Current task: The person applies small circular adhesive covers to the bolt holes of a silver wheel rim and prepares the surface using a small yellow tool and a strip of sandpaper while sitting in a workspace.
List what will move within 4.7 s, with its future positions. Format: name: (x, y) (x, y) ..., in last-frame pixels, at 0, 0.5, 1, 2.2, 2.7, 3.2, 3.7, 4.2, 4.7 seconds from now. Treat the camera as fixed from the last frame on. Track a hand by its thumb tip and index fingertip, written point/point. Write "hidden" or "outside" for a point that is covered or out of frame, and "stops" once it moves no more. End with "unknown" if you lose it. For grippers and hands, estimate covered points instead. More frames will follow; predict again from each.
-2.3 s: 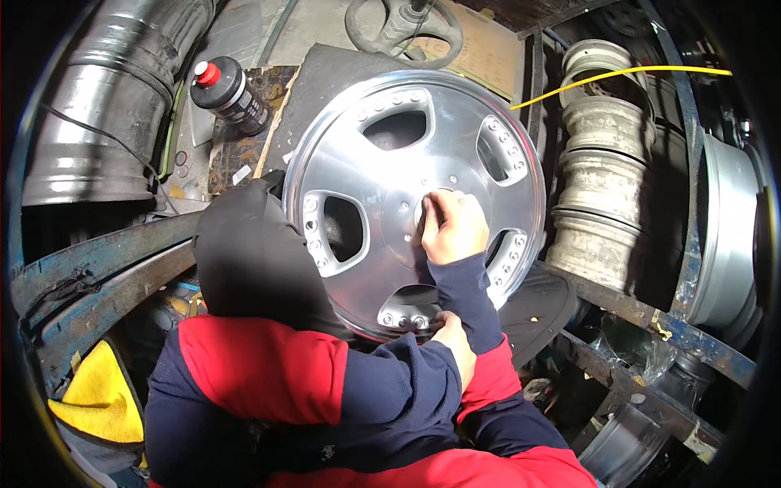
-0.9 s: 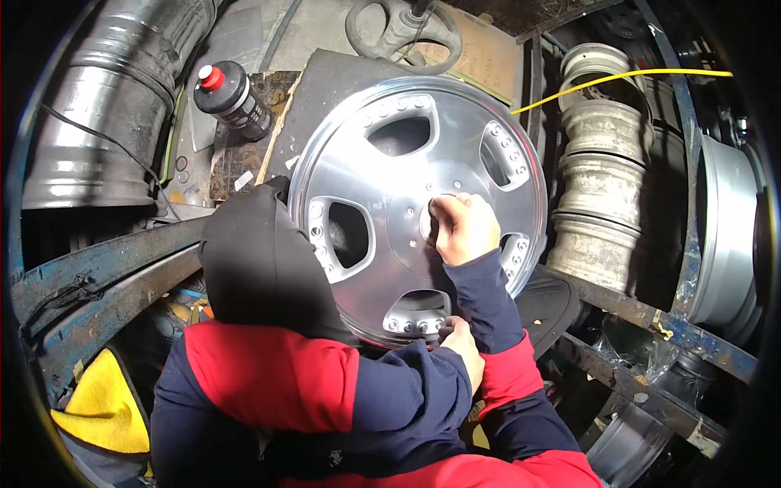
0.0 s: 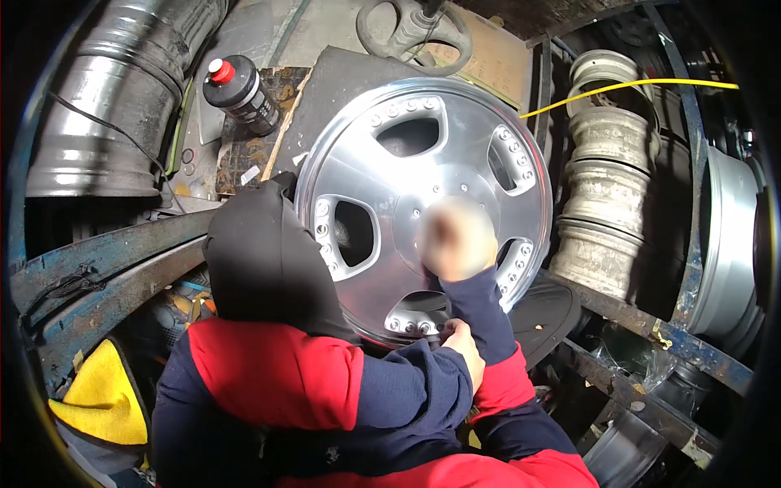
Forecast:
small piece of sandpaper: hidden hidden hidden hidden (434, 214) (471, 222) (501, 229) (486, 210) (489, 203)
left hand: (458, 380)/(446, 364) (454, 379)/(444, 360) (455, 384)/(445, 367) (452, 382)/(442, 366) (448, 376)/(444, 356) (444, 369)/(442, 349) (434, 198)/(420, 140) (431, 199)/(412, 133) (441, 199)/(409, 133)
right hand: (443, 224)/(441, 216) (446, 218)/(441, 210) (445, 218)/(445, 212) (440, 224)/(437, 217) (441, 219)/(442, 211) (455, 214)/(456, 207) (513, 221)/(510, 216) (484, 207)/(483, 203) (492, 200)/(490, 196)

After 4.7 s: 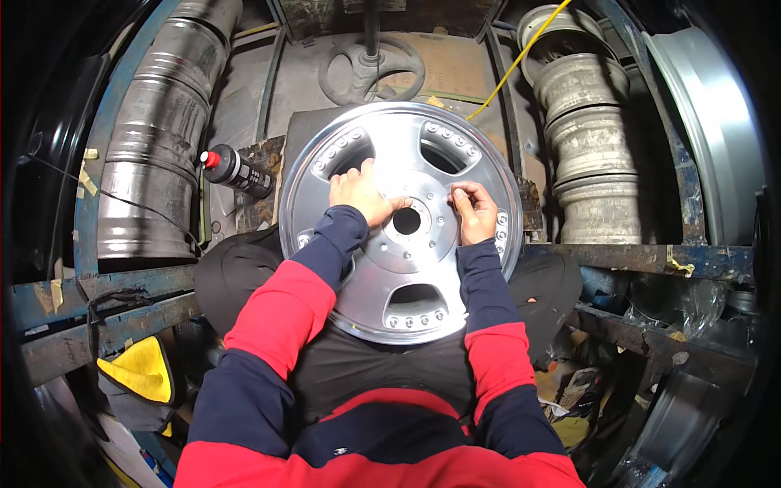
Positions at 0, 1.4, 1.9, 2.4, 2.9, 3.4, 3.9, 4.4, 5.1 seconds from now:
silver wheel rim: (404, 221) (398, 232) (393, 230) (389, 231) (395, 232) stops
small piece of sandpaper: (454, 195) (423, 235) (403, 223) (401, 225) (398, 228) (396, 226) hidden hidden hidden
left hand: (407, 205)/(366, 161) (368, 159)/(369, 136) (370, 169)/(377, 144) (375, 171)/(379, 147) (374, 162)/(372, 138) (330, 134)/(324, 112) (340, 143)/(337, 119) (346, 142)/(342, 119) (349, 141)/(350, 116)
right hand: (454, 191)/(452, 188) (414, 232)/(428, 234) (407, 230)/(410, 222) (421, 234)/(405, 222) (417, 239)/(403, 227) (411, 238)/(400, 224) (410, 241)/(396, 227) stops

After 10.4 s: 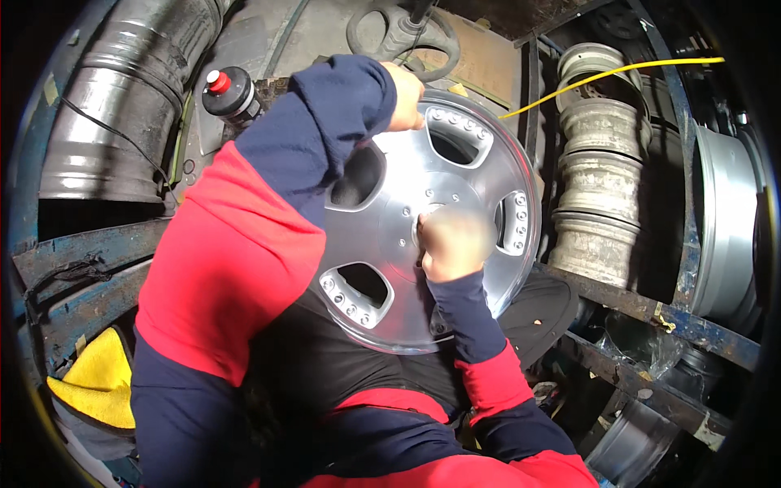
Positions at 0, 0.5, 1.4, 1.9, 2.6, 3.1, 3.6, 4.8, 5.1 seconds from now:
small piece of sandpaper: hidden hidden hidden (481, 250) (444, 250) (425, 222) (417, 227) (427, 220) (504, 233)
left hand: (417, 130)/(414, 100) (420, 131)/(417, 100) (414, 142)/(418, 107) (408, 216)/(476, 159) (430, 202)/(489, 163) (454, 138)/(458, 116) (445, 150)/(452, 124) (447, 157)/(438, 125) (414, 199)/(363, 176)
right hand: (436, 236)/(426, 220) (437, 233)/(429, 219) (432, 240)/(425, 223) (467, 261)/(474, 251) (439, 260)/(445, 259) (428, 231)/(433, 216) (423, 246)/(420, 228) (436, 226)/(434, 218) (494, 240)/(496, 230)

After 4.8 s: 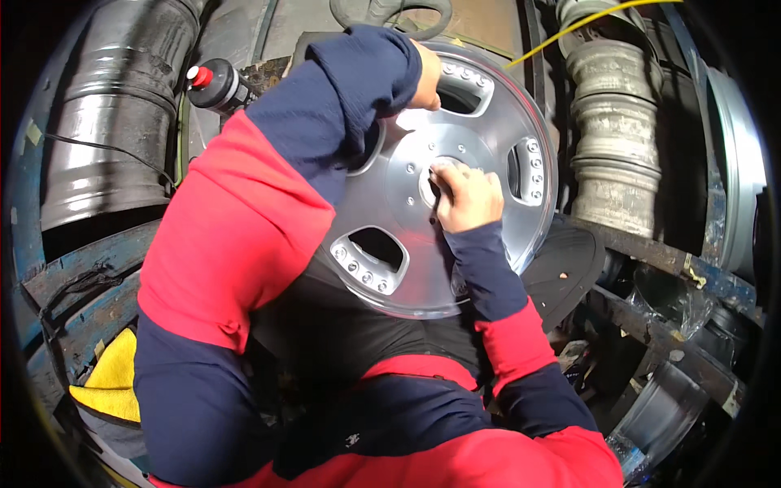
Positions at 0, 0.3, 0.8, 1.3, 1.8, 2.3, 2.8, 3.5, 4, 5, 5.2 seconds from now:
silver wheel rim: (437, 182) (437, 181) (407, 169) (423, 177) (439, 180) (432, 180) stops
small piece of sandpaper: (432, 174) (515, 180) (478, 177) (485, 134) (437, 183) (427, 176) (424, 181) (426, 178) (427, 176) hidden hidden
left hand: (441, 105)/(428, 75) (413, 154)/(358, 139) (368, 148)/(347, 137) (395, 203)/(348, 202) (387, 61)/(374, 39) (414, 93)/(402, 67) (424, 104)/(414, 77) stops
right hand: (442, 180)/(438, 171) (505, 188)/(506, 178) (478, 184)/(485, 178) (482, 145)/(483, 139) (441, 188)/(444, 186) (436, 186)/(440, 173) (438, 191)/(433, 175) (443, 191)/(430, 176) (440, 190)/(432, 176) (450, 183)/(447, 172) (450, 182)/(450, 172)

